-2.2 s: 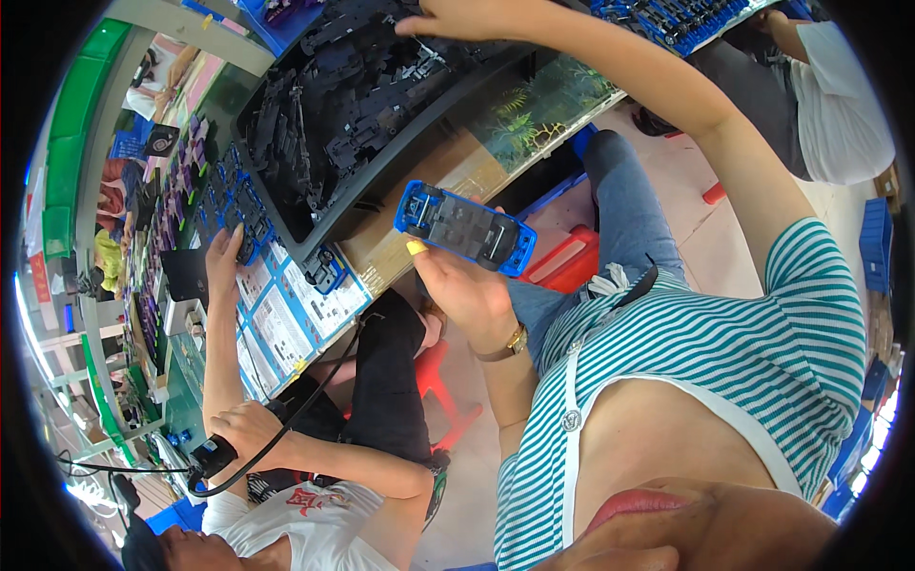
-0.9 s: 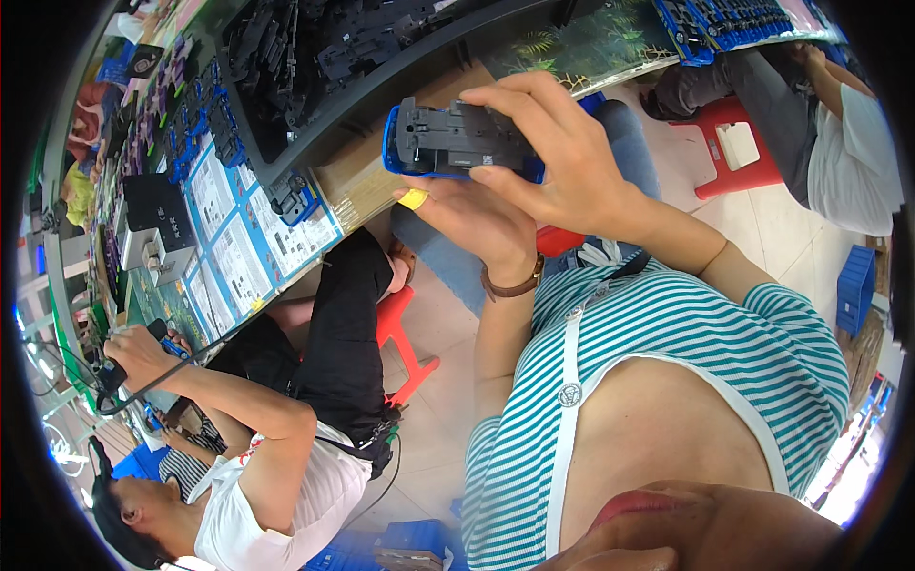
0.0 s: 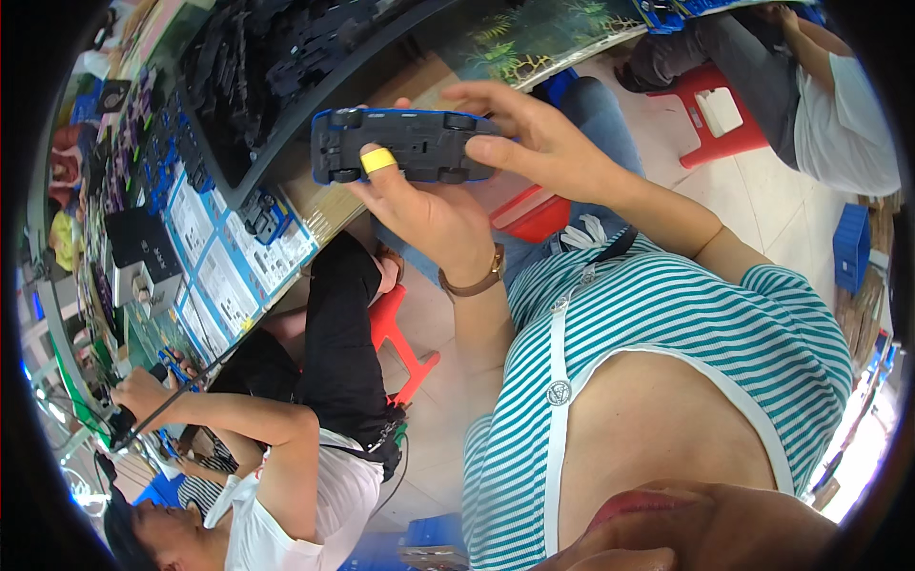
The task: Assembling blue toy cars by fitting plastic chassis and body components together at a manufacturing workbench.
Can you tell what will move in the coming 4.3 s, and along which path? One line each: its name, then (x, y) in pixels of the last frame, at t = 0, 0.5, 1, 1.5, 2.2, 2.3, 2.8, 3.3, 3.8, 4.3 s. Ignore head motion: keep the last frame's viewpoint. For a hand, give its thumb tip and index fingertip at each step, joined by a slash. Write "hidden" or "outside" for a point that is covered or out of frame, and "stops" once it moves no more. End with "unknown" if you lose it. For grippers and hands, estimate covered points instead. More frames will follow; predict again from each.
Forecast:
blue toy car body: (405, 144) (407, 152) (413, 157) (411, 161) (448, 146) (448, 143) (459, 132) (414, 150) (182, 225) hidden
black plastic chassis plate: (406, 147) (408, 156) (414, 161) (410, 163) (448, 151) (449, 151) (459, 137) (414, 152) (179, 224) hidden
left hand: (369, 154)/(349, 127) (368, 162)/(362, 121) (378, 170)/(367, 124) (382, 168)/(368, 133) (375, 155)/(376, 124) (381, 152)/(372, 123) (388, 132)/(386, 108) (402, 169)/(388, 154) (177, 226)/(178, 230) (174, 203)/(169, 193)
right hand: (472, 153)/(446, 100) (485, 151)/(452, 117) (490, 154)/(455, 124) (480, 151)/(449, 119) (502, 162)/(481, 116) (498, 155)/(479, 113) (497, 147)/(490, 108) (456, 165)/(450, 131) (544, 145)/(520, 102) (652, 59)/(696, 33)

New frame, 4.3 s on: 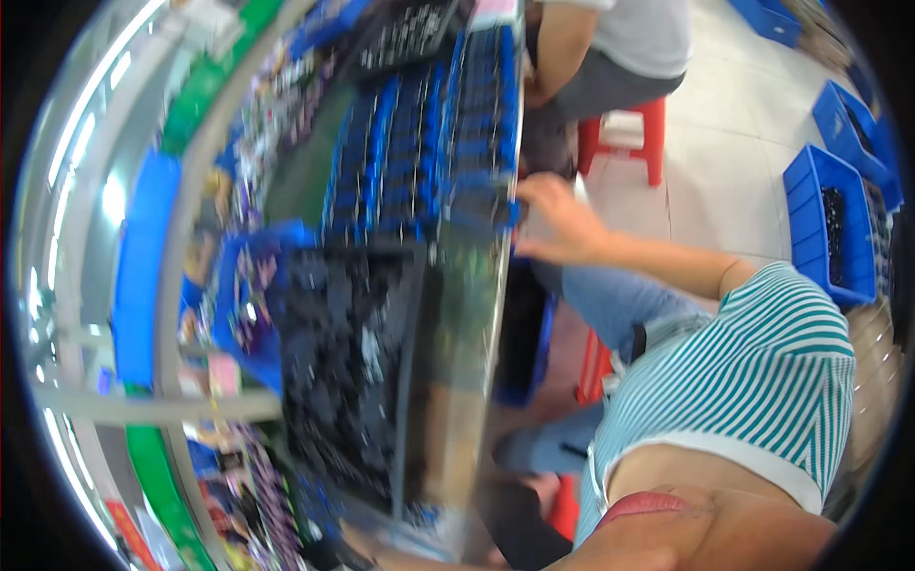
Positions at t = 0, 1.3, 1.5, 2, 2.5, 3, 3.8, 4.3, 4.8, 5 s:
blue toy car body: (483, 211) (470, 435) (473, 457) (464, 453) (455, 456) (454, 443) (451, 447) (454, 443) (457, 426) (454, 425)
black plastic chassis plate: hidden hidden hidden hidden (320, 381) (449, 448) (454, 448) (456, 444) (461, 431) (458, 430)
left hand: (346, 509)/(337, 504) (455, 476)/(437, 447) (457, 487)/(439, 461) (448, 483)/(430, 456) (441, 490)/(420, 462) (453, 488)/(427, 458) (439, 466)/(423, 443) (441, 463)/(424, 439) (435, 459)/(421, 446) (436, 460)/(425, 439)
right hand: (524, 244)/(520, 191) (428, 353)/(401, 345) (351, 348)/(332, 346) (334, 352)/(306, 348) (338, 385)/(308, 367) (476, 447)/(434, 435) (486, 427)/(456, 405) (485, 419)/(460, 407) (488, 403)/(463, 389) (482, 405)/(459, 389)

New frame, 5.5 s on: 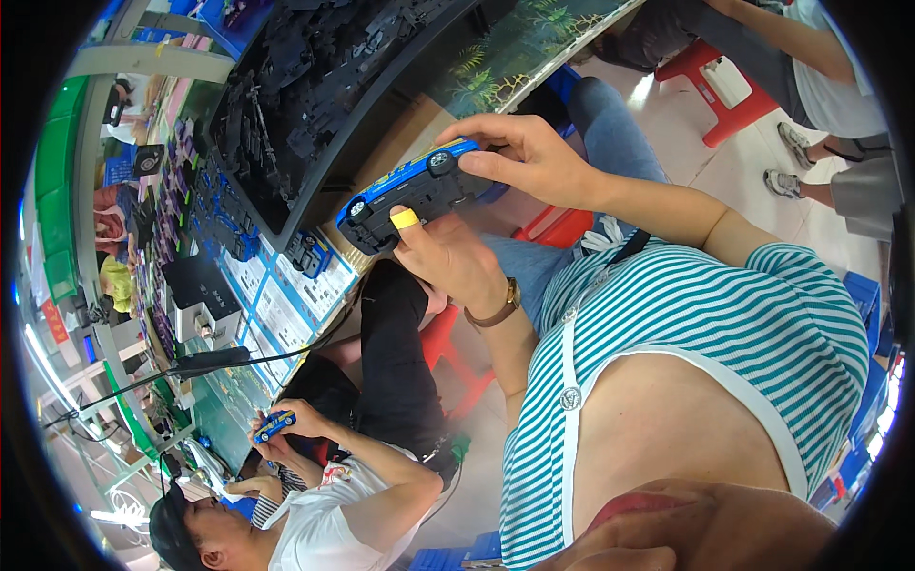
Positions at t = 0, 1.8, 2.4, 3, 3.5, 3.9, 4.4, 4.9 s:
blue toy car body: hidden outside (480, 108) (423, 197) (408, 177) (417, 179) (418, 193) (424, 191)
black plastic chassis plate: hidden hidden hidden hidden (387, 117) (386, 86) hidden hidden
left hand: (391, 215)/(392, 184) (179, 278)/(176, 272) (417, 151)/(443, 86) (371, 247)/(371, 190) (357, 232)/(357, 169) (358, 235)/(363, 173) (362, 238)/(370, 177) (364, 235)/(377, 175)
right hand: (465, 167)/(440, 144) outside (564, 135)/(560, 108) (357, 21)/(356, 15) (432, 122)/(382, 113) (435, 83)/(386, 57) (394, 42)/(382, 32) (349, 31)/(342, 35)

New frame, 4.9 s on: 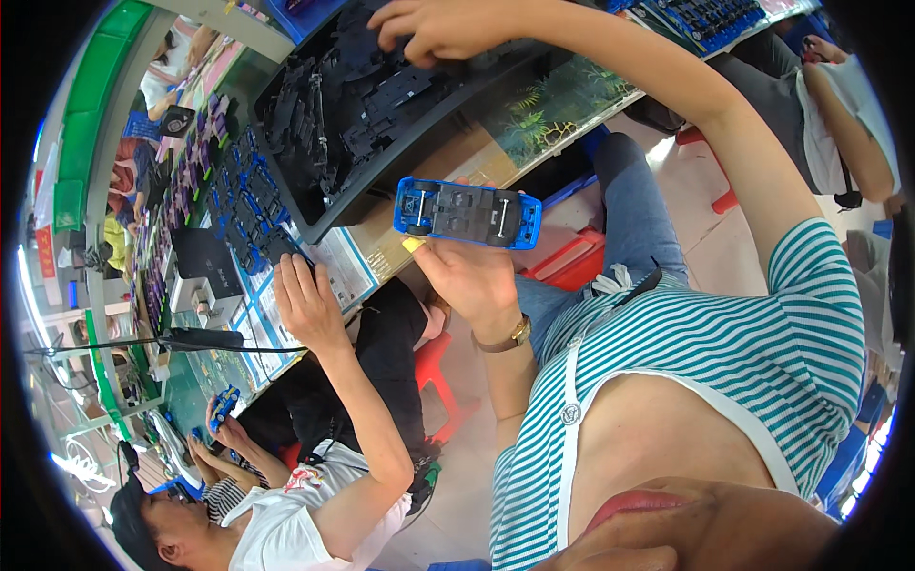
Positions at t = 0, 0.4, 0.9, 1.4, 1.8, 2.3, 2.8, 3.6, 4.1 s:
black plastic chassis plate: hidden (441, 32) (457, 198) (467, 202) (471, 209) (455, 220) stops
left hand: (402, 244)/(426, 190) (394, 246)/(413, 189) (398, 249)/(416, 189) (421, 224)/(430, 181) (430, 215)/(436, 181) (401, 223)/(414, 186) (442, 208)/(428, 185) (406, 224)/(415, 201) (454, 229)/(445, 213)
right hand: (427, 46)/(419, 48) (446, 58)/(464, 28) (489, 211)/(449, 160) (489, 231)/(455, 175) (502, 225)/(482, 183) (514, 228)/(489, 180) (510, 220)/(491, 169) (515, 228)/(491, 184) (509, 222)/(487, 186)

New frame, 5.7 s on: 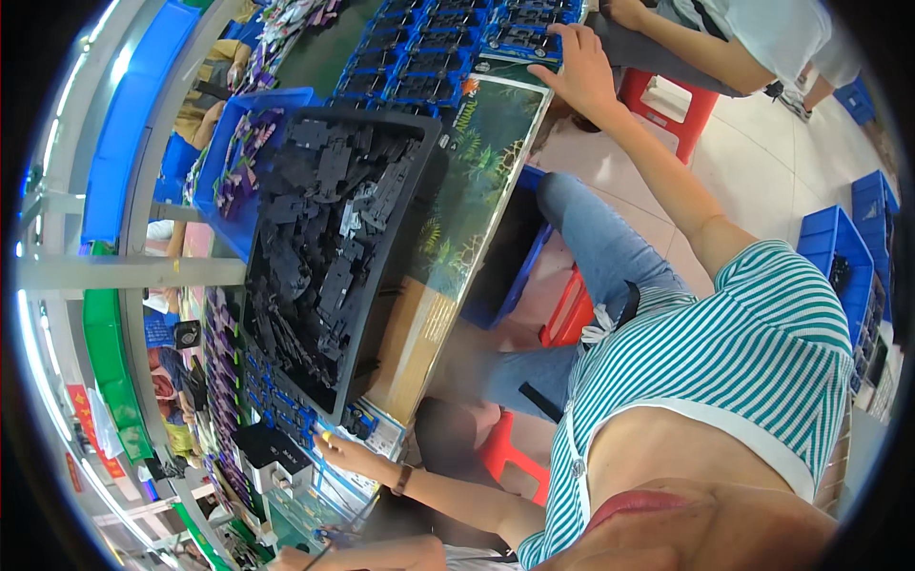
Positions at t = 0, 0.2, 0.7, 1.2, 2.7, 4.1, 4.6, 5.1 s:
blue toy car body: (525, 44) (528, 44) (464, 294) (445, 343) (425, 347) (434, 351) (425, 369) hidden
black plastic chassis plate: hidden hidden hidden hidden (427, 346) (437, 353) (427, 370) hidden
left hand: (318, 448)/(311, 444) (345, 439)/(331, 428) (434, 338)/(433, 282) (412, 387)/(409, 338) (417, 360)/(403, 336) (393, 386)/(391, 357) (417, 387)/(401, 380) (331, 439)/(334, 436)
right hand: (535, 67)/(548, 31) (544, 65)/(556, 35) (513, 277)/(490, 233) (369, 190)/(364, 178) (449, 360)/(396, 338) (473, 337)/(448, 307) (467, 361)/(438, 331) (509, 200)/(493, 186)

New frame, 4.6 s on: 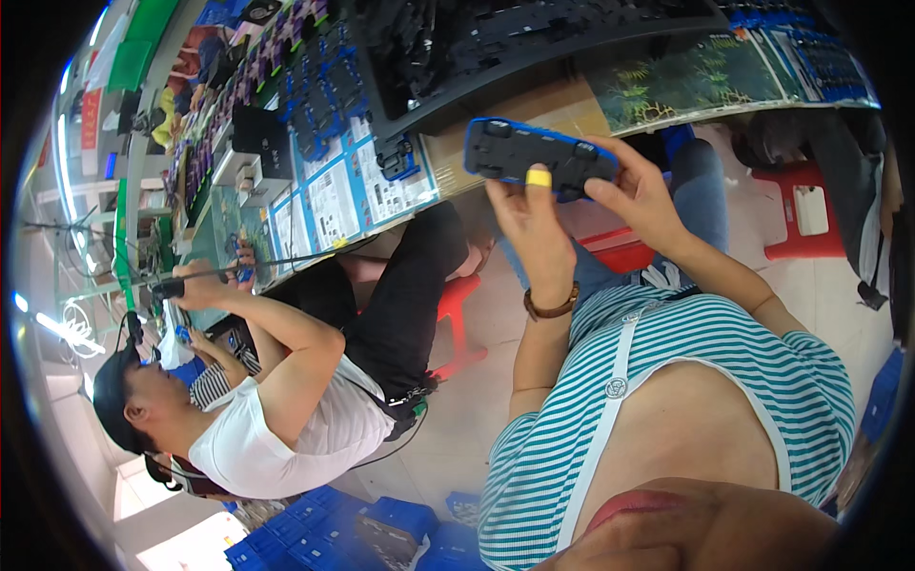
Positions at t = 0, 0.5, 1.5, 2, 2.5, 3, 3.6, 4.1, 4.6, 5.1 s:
blue toy car body: hidden hidden (690, 103) (548, 151) (555, 150) (568, 137) (573, 134) (582, 130) (563, 133) (562, 138)
black plastic chassis plate: hidden hidden hidden hidden (613, 7) (622, 61) (574, 128) (584, 131) (564, 134) (562, 141)
left hand: (519, 166)/(499, 149) (334, 169)/(337, 169) (600, 135)/(625, 99) (475, 172)/(508, 120) (486, 163)/(520, 119) (496, 152)/(530, 108) (515, 153)/(538, 107) (522, 147)/(552, 106) (525, 128)/(540, 101) (535, 134)/(552, 107)
right hand: (595, 188)/(584, 141) (721, 122)/(715, 101) (734, 161)/(743, 148) outside (644, 14)/outside (640, 96)/(627, 36) (576, 168)/(579, 98) (582, 161)/(587, 102) (624, 150)/(618, 97) (605, 160)/(591, 130)

